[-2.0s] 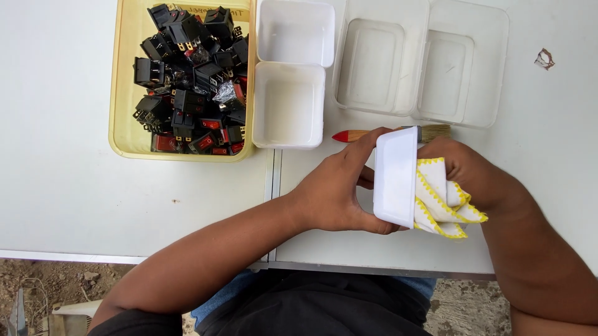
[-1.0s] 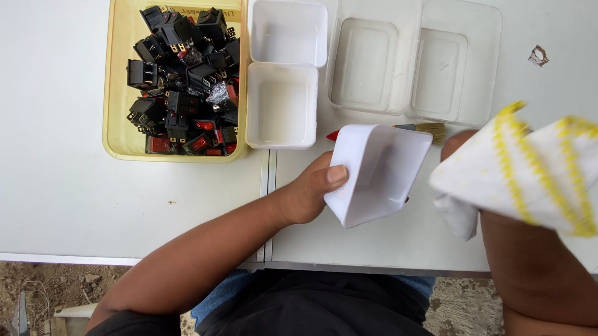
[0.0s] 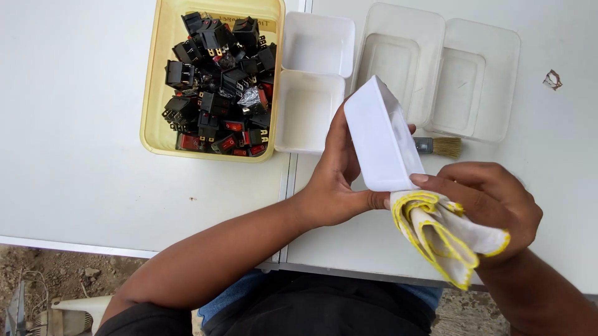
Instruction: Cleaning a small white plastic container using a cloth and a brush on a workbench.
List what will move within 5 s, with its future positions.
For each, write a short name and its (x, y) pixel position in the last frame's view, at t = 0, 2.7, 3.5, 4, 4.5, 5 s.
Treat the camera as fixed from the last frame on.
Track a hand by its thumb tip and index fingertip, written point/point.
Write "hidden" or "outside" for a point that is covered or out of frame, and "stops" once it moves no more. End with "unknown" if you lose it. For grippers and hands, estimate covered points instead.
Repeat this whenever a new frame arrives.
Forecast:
white cloth with yellow trim: (441, 231) hidden (309, 1) outside outside (475, 153)
small white plastic container: (383, 138) (311, 112) stops
small white plastic container: (318, 44) (318, 44) (318, 44) (318, 41) (462, 36) (421, 171)
left hand: (397, 203)/(366, 96) (395, 319)/(372, 291) (405, 310)/(385, 288) (407, 299)/(386, 282) (410, 225)/(408, 207) (417, 204)/(414, 165)

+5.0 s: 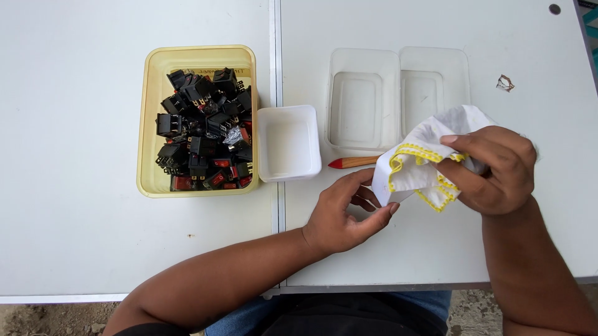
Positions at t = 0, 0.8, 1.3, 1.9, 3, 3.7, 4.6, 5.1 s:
white cloth with yellow trim: (432, 157) (440, 208) (434, 228) (435, 168) (382, 215) (374, 220) (382, 236) (398, 194)
small white plastic container: (388, 179) (393, 198) (393, 197) (367, 191) (349, 194) (344, 189) (358, 210) (365, 198)
left hand: (392, 209)/(385, 175) (384, 244)/(389, 160) (378, 253)/(389, 155) (380, 247)/(358, 140) (349, 192)/(381, 169) (325, 183)/(366, 146) (369, 253)/(375, 158) (374, 248)/(367, 145)
right hand: (449, 156)/(440, 163) (477, 241)/(456, 211) (439, 231)/(435, 222) (421, 159)/(433, 156) (374, 237)/(359, 220) (372, 238)/(359, 232) (388, 264)/(368, 250) (399, 216)/(384, 180)

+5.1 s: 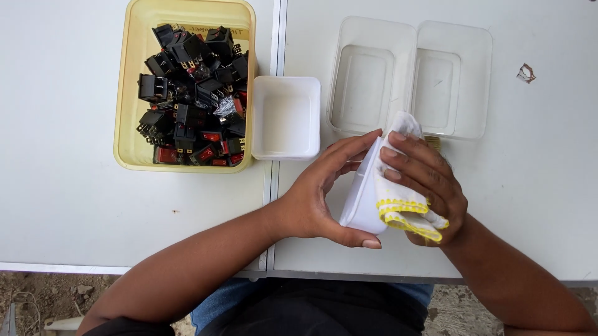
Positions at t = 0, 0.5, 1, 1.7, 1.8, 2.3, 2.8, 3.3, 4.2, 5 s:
white cloth with yellow trim: (404, 191) (382, 233) (413, 193) (390, 149) (372, 143) (453, 149) (392, 238) (429, 183) (412, 186) (410, 188)
small white plastic container: (366, 191) (357, 192) (369, 193) (388, 199) (384, 197) (411, 175) (372, 224) (376, 211) (369, 197) (357, 166)
left hand: (370, 246)/(375, 134) (370, 247)/(378, 140) (379, 250)/(378, 135) (399, 225)/(416, 241) (401, 222)/(414, 236) (372, 261)/(360, 142) (361, 284)/(396, 166) (367, 283)/(386, 156) (383, 262)/(363, 156) (376, 220)/(343, 107)
right hand: (401, 215)/(390, 174) (364, 252)/(359, 246) (407, 203)/(397, 167) (392, 170)/(360, 173) (385, 173)/(360, 177) (394, 190)/(434, 137) (375, 203)/(397, 223) (374, 193)/(408, 156) (400, 196)/(406, 181) (400, 195)/(408, 176)

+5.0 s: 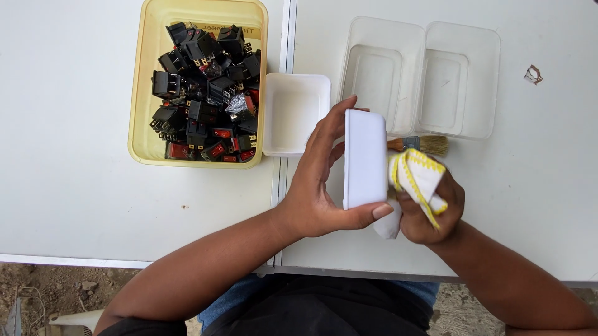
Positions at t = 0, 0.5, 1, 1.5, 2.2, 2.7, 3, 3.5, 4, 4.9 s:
white cloth with yellow trim: (416, 185) (408, 182) (392, 174) (375, 189) (442, 148) (383, 206) (511, 127) (522, 122) (383, 199) (385, 192)
small white plastic container: (365, 161) (364, 171) (366, 171) (366, 167) (367, 170) (368, 166) (441, 163) (370, 163) (368, 166) (376, 159)
left hand: (384, 213)/(352, 103) (358, 168)/(377, 117) (353, 133)/(396, 147) (347, 135)/(388, 125) (330, 140)/(376, 113) (313, 138)/(367, 137) (353, 147)/(387, 168) (355, 156)/(396, 151) (358, 155)/(379, 140) (368, 156)/(371, 130)
right hand: (405, 192)/(414, 173) (395, 190)/(409, 169) (381, 187)/(396, 179) (369, 186)/(382, 177) (432, 155)/(437, 146) (367, 207)/(388, 184) (451, 146)/(461, 131) (501, 135)/(522, 109) (357, 197)/(365, 183) (374, 166)/(381, 180)

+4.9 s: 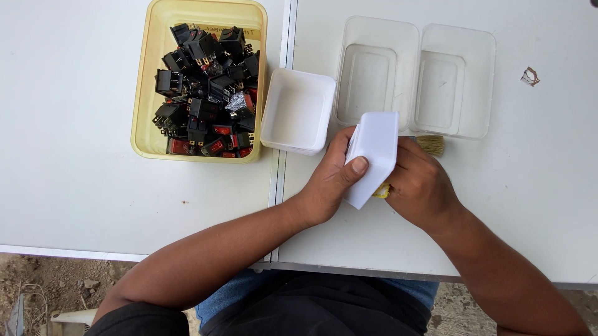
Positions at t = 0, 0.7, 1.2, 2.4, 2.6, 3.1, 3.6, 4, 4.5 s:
white cloth with yellow trim: (381, 190) (386, 199) (384, 178) (394, 189) (474, 135) (409, 198) (422, 182) (464, 160) (440, 140)
small white plastic container: (372, 157) (372, 170) (366, 168) (367, 167) (373, 174) (368, 202) (381, 198) (392, 197) (395, 186)
left hand: (364, 154)/(368, 129) (355, 160)/(373, 143) (340, 134)/(389, 145) (356, 138)/(382, 158) (356, 140)/(386, 172) (380, 213)/(391, 166) (382, 235)/(389, 159) (373, 254)/(388, 154) (384, 232)/(373, 143)
right hand: (371, 165)/(377, 179) (373, 196)/(374, 201) (385, 154)/(380, 151) (383, 193)/(381, 177) (456, 143)/(472, 125) (420, 214)/(395, 176) (418, 226)/(403, 177) (452, 178)/(448, 154) (439, 146)/(462, 157)

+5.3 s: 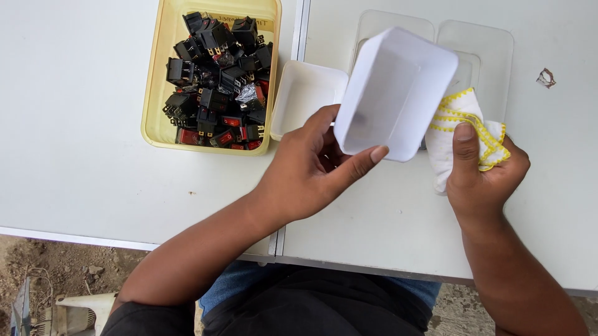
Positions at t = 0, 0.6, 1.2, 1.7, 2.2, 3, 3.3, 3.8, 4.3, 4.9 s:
white cloth with yellow trim: (462, 135) (442, 155) (405, 168) (413, 164) (354, 172) (314, 160) (347, 148) (375, 93) (354, 122) (339, 108)
small white plastic container: (396, 93) (313, 101) (309, 98) (309, 102) (309, 102) (310, 102) (322, 98) (328, 77) (323, 69) (318, 65)
small white plastic container: hidden hidden hidden hidden hidden hidden (302, 133) (314, 112) (311, 107) (304, 102)
left hand: (376, 155)/(361, 126) (318, 136)/(290, 156) (319, 137)/(281, 157) (322, 148)/(291, 177) (247, 192)/(258, 181) (256, 199)/(260, 188) (258, 200)/(262, 190) (263, 202)/(267, 191) (262, 202)/(268, 192) (266, 203)/(271, 193)
right hand: (464, 128)/(471, 165) (434, 153)/(452, 176) (394, 171)/(431, 184) (395, 171)/(432, 173) (366, 164)/(339, 134) (334, 161)/(310, 134) (372, 140)/(340, 129) (396, 102)/(360, 96) (336, 122)/(336, 86) (332, 104)/(321, 90)

